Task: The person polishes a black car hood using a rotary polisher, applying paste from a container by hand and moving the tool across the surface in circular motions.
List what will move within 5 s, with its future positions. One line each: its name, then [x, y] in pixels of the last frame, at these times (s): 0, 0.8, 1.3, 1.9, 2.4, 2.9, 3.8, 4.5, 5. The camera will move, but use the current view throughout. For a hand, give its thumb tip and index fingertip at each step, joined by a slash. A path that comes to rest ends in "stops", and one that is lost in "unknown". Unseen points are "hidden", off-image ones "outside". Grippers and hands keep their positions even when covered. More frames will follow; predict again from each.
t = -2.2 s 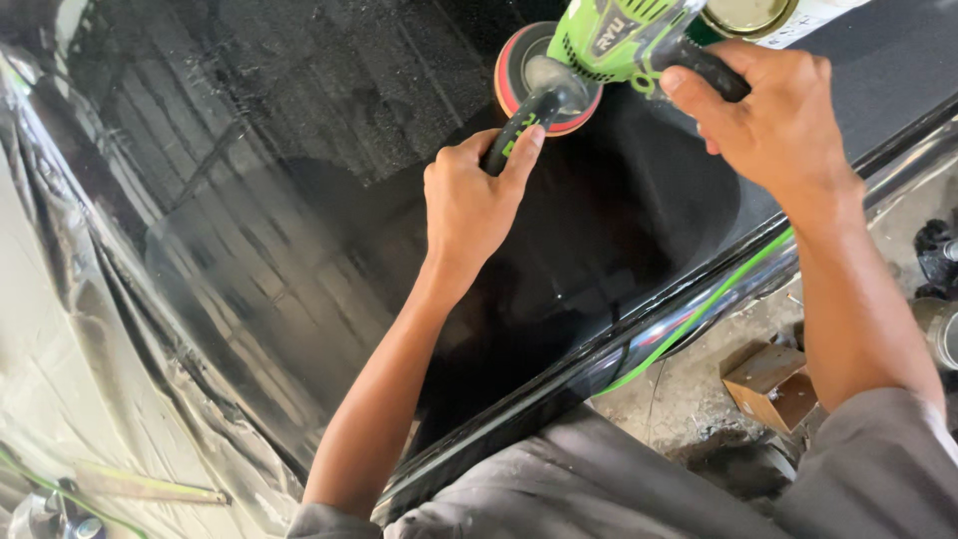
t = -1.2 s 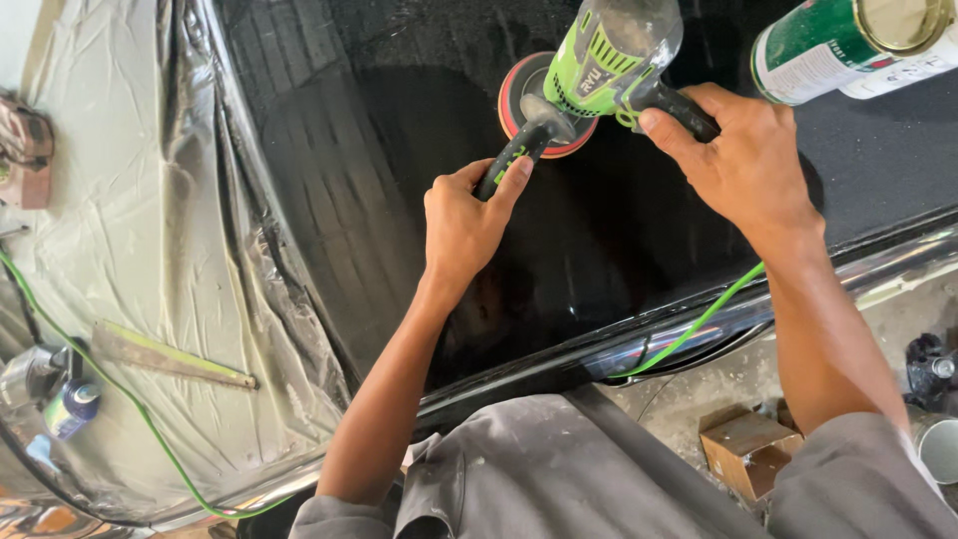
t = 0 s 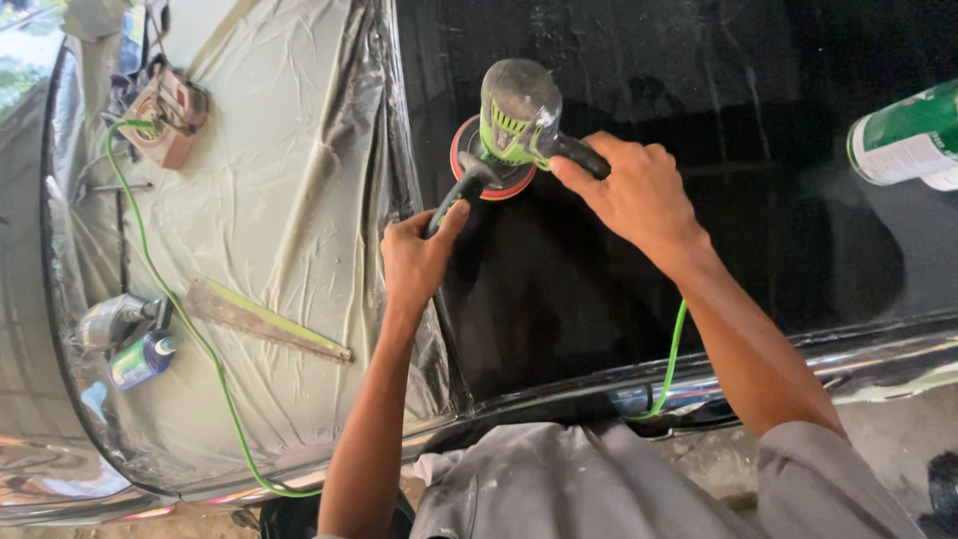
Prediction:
green rotary polisher: [510, 135] [614, 129] [576, 163] [554, 229] [644, 240] [493, 299] [539, 343] [677, 354] [863, 344]
left hand: [461, 206]/[448, 225] [548, 192]/[523, 203] [514, 229]/[493, 240] [498, 297]/[481, 312] [575, 297]/[547, 299] [444, 371]/[432, 386] [485, 411]/[468, 404] [614, 425]/[582, 441] [815, 405]/[775, 409]
right hand: [555, 166]/[582, 161] [673, 172]/[690, 149] [635, 210]/[650, 185] [620, 277]/[634, 245] [702, 306]/[711, 282] [561, 359]/[580, 317] [610, 410]/[620, 365] [752, 420]/[761, 388] [912, 405]/[900, 388]

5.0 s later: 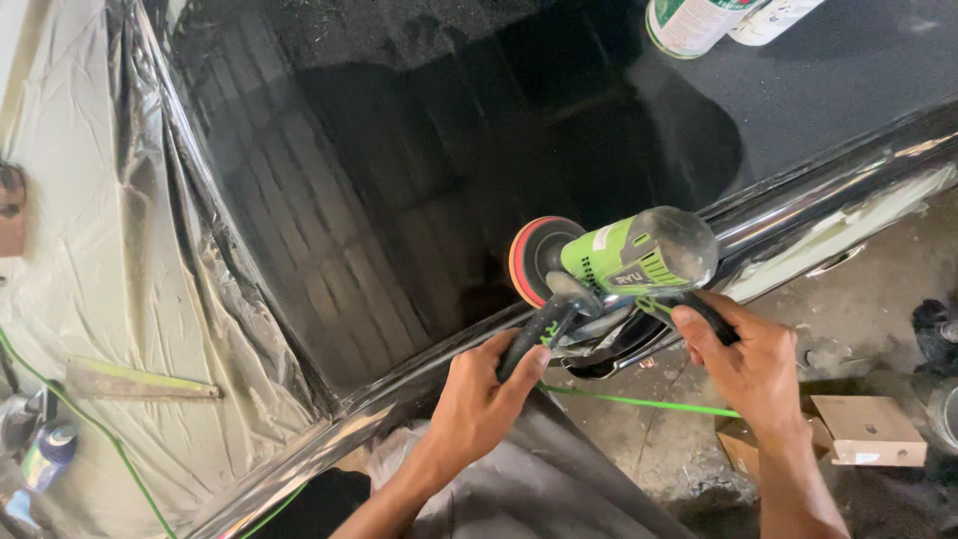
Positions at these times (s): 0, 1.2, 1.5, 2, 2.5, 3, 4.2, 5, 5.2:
green rotary polisher: [611, 262] [692, 230] [717, 211] [450, 276] [558, 220] [673, 134] [703, 130] outside [578, 9]
left hand: [544, 351]/[531, 360] [633, 275]/[582, 307] [664, 249]/[595, 283] [401, 346]/[377, 390] [507, 279]/[486, 328] [619, 179]/[573, 230] [647, 170]/[592, 221] [570, 56]/[525, 119] [522, 70]/[486, 131]
right hand: [680, 314]/[680, 295] [743, 294]/[743, 294] [762, 273]/[762, 275] [511, 334]/[531, 302] [628, 284]/[631, 269] [730, 192]/[733, 230] [753, 187]/[751, 235] [683, 42]/[694, 73] [634, 52]/[649, 79]

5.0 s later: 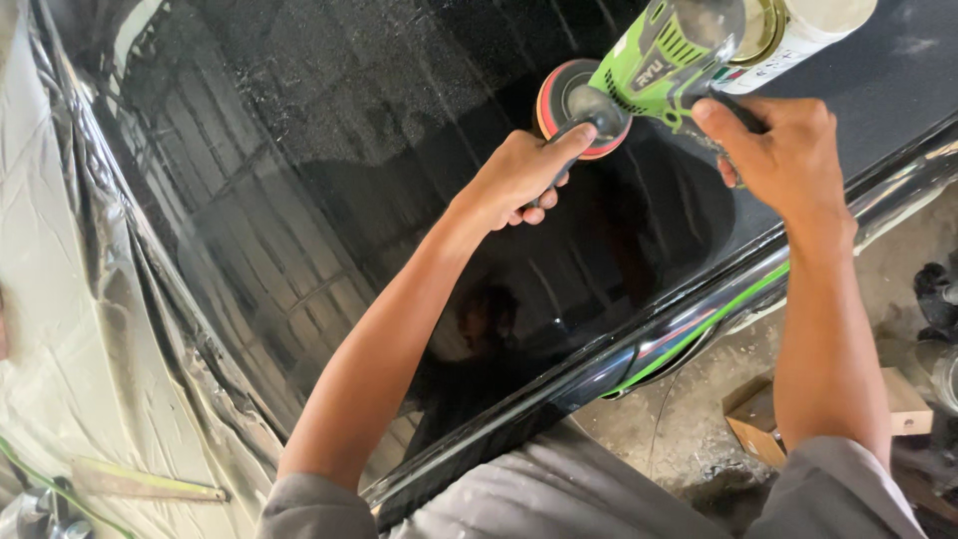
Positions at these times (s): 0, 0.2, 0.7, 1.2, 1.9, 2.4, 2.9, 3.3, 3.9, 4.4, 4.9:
green rotary polisher: [647, 72] [598, 87] [399, 159] [352, 230] [683, 159] [489, 223] [305, 369] [375, 382] [494, 347] [360, 462] [523, 360]
left hand: [592, 127]/[551, 185] [548, 146]/[517, 203] [373, 225]/[373, 282] [337, 301]/[351, 354] [642, 209]/[590, 269] [454, 288]/[438, 347] [308, 435]/[323, 479] [361, 457]/[368, 505] [450, 416]/[435, 459] [366, 532]/outside [478, 439]/[460, 473]
right hand: [702, 108]/[710, 129] [657, 122]/[669, 139] [462, 181]/[496, 178] [416, 258]/[452, 238] [748, 194]/[756, 205] [553, 252]/[569, 243] [348, 411]/[387, 364] [445, 414]/[464, 381] [568, 393]/[582, 368] [411, 501]/[429, 446] [606, 409]/[617, 385]

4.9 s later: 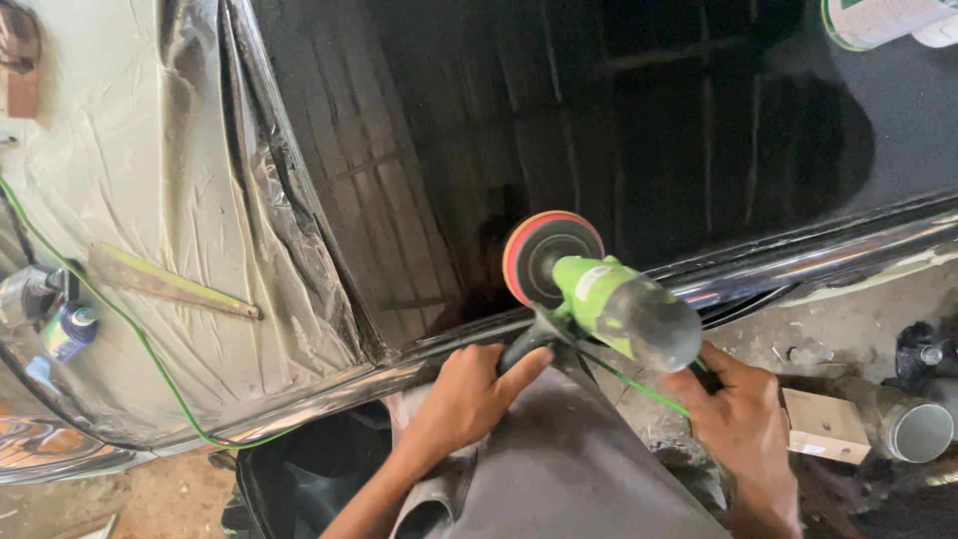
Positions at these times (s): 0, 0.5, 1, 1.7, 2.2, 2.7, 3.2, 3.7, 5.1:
green rotary polisher: [599, 296] [444, 337] [498, 316] [837, 253] [913, 19] outside outside outside [247, 158]
left hand: [542, 358]/[502, 387] [409, 403]/[400, 437] [457, 389]/[449, 430] [781, 293]/[718, 336] [820, 62]/[746, 125] outside/[662, 69] outside/[528, 86] [375, 6]/[374, 101] [257, 240]/[284, 295]
right hand: [667, 368]/[678, 349] [504, 387]/[519, 351] [573, 372]/[591, 335] [894, 320]/[879, 318] outside/[942, 153] outside/[875, 68] outside/[739, 44] outside/[562, 21] [282, 176]/[340, 158]

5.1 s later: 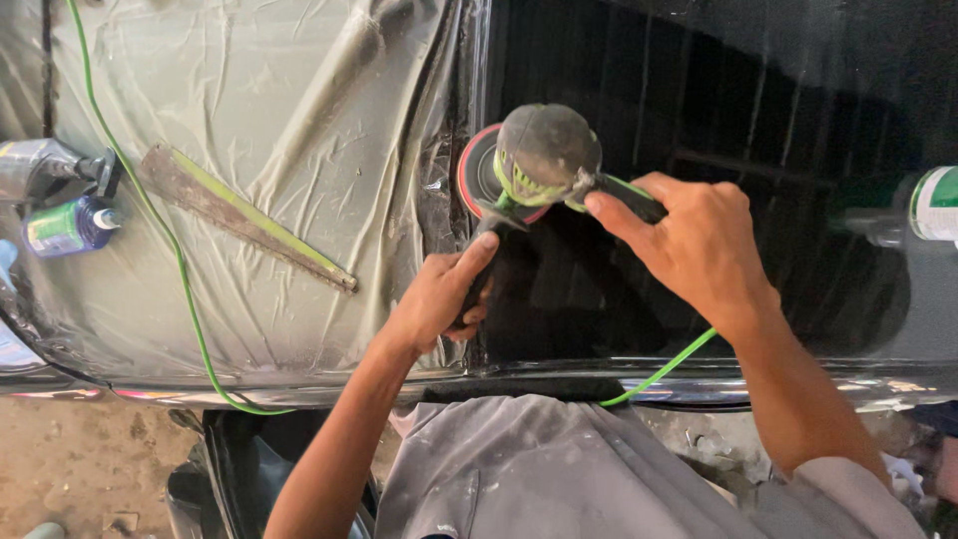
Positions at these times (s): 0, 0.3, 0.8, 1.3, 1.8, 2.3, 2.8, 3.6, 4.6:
green rotary polisher: [531, 165] [538, 203] [731, 110] [863, 194] [646, 188] [549, 306] [546, 392] [744, 375] [927, 404]
left hand: [488, 238]/[481, 295] [497, 272]/[491, 325] [666, 154]/[618, 210] [805, 210]/[729, 247] [592, 244]/[562, 296] [518, 367]/[514, 416] [526, 453]/[534, 498] [700, 413]/[639, 428] [899, 425]/[858, 404]
right hand: [596, 206]/[629, 203] [607, 246]/[632, 233] [784, 152]/[795, 193] [896, 248]/[868, 291] [701, 241]/[723, 247] [621, 351]/[651, 334] [629, 442]/[657, 403] [772, 445]/[780, 435] [932, 467]/[908, 459]

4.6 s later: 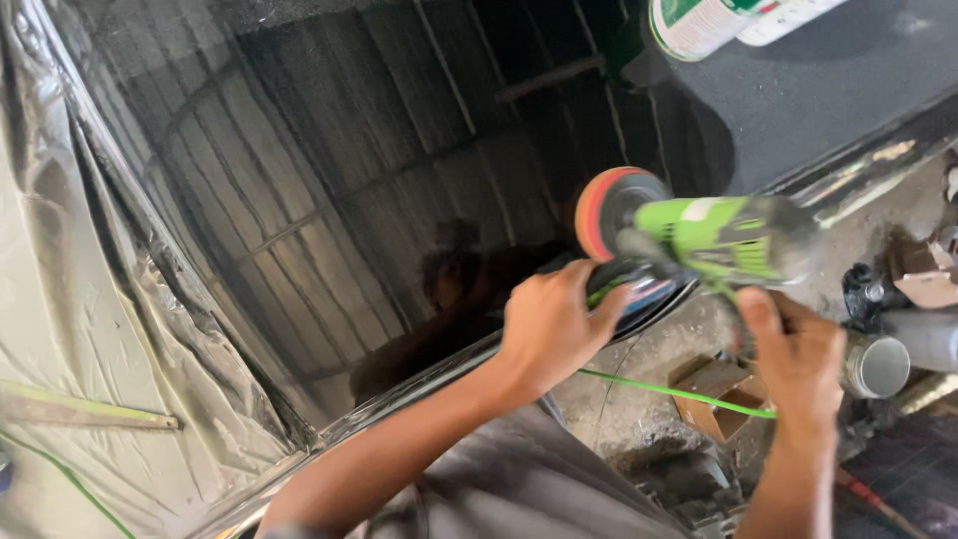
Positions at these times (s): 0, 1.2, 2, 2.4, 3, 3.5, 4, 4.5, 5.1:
green rotary polisher: [692, 234] [438, 311] [373, 329] [556, 258] [786, 169] [595, 169] [378, 266] [222, 339] [475, 197]
left hand: [629, 289]/[597, 282] [386, 387]/[361, 399] [341, 422]/[335, 442] [490, 339]/[490, 335] [731, 208]/[708, 224] [519, 233]/[515, 216] [311, 349]/[322, 321] [209, 415]/[231, 389] [393, 275]/[407, 244]
right hand: [751, 296]/[740, 294] [504, 368]/[524, 341] [441, 390]/[454, 342] [634, 326]/[643, 312] [850, 239]/[831, 249] [664, 232]/[664, 244] [436, 328]/[459, 291] [266, 396]/[295, 341] [557, 258]/[567, 244]

